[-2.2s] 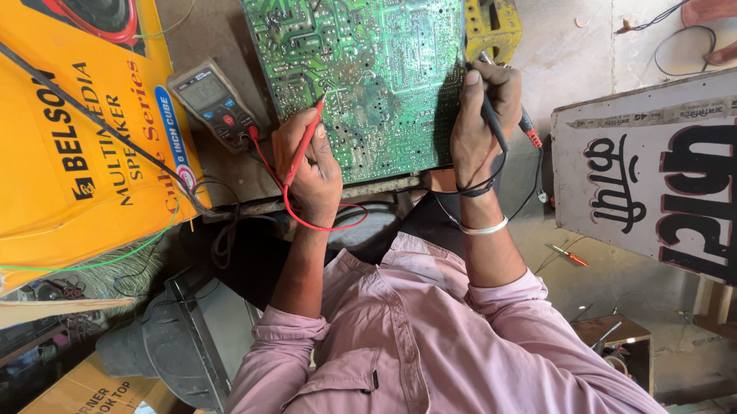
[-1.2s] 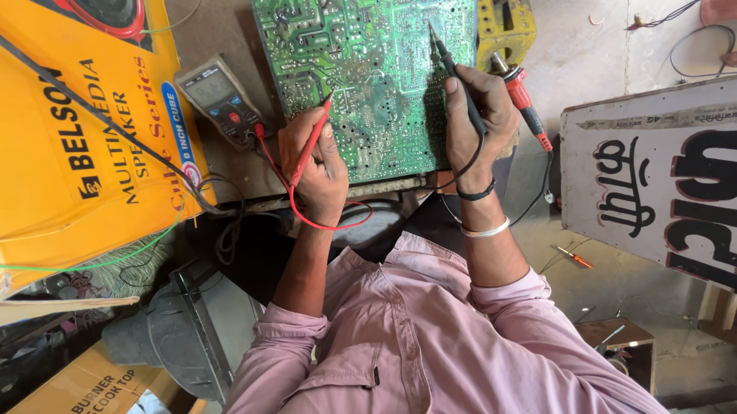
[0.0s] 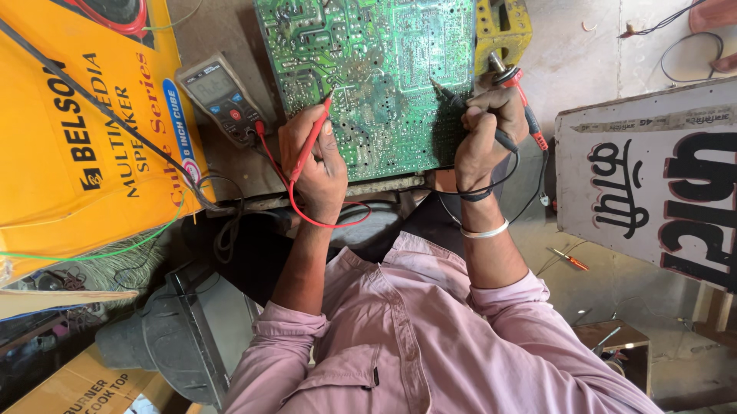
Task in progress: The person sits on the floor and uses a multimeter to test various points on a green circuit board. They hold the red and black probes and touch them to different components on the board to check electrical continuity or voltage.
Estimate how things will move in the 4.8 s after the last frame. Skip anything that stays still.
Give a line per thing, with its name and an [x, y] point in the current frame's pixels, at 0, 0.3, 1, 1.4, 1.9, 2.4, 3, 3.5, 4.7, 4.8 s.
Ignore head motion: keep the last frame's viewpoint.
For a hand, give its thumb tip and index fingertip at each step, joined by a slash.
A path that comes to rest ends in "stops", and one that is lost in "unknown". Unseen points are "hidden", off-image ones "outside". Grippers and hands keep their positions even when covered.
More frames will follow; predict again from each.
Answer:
black multimeter probe: [477, 117] [477, 117] [460, 99] [459, 98] [463, 107] [462, 105] stops
right hand: [485, 111]/[478, 110] [486, 109]/[478, 108] [455, 88]/[460, 87] [452, 87]/[456, 84] [464, 93]/[462, 95] [460, 90]/[460, 92] [459, 90]/[461, 90] stops

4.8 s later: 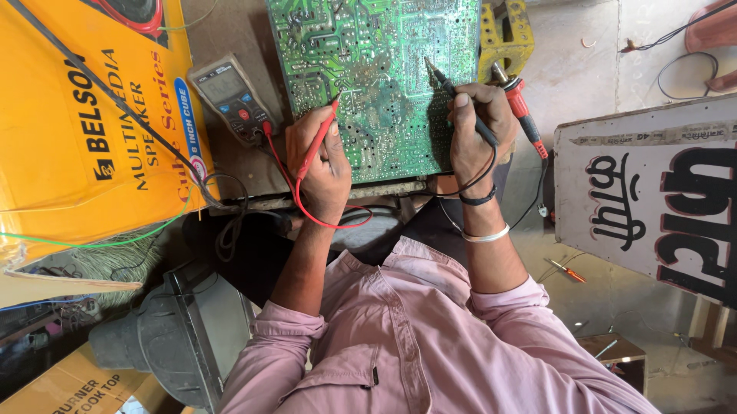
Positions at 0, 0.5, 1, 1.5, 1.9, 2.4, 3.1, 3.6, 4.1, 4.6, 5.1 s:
black multimeter probe: [464, 107] [462, 107] [473, 123] [409, 117] [405, 116] [407, 117] [401, 107] [400, 107] [393, 120] [374, 115] [373, 116]
right hand: [461, 93]/[463, 93] [459, 93]/[460, 94] [474, 115]/[470, 88] [393, 105]/[398, 90] [392, 109]/[396, 98] [392, 110]/[397, 100] [395, 107]/[393, 83] [393, 108]/[391, 83] [383, 120]/[385, 97] [366, 121]/[365, 98] [364, 122]/[362, 100]

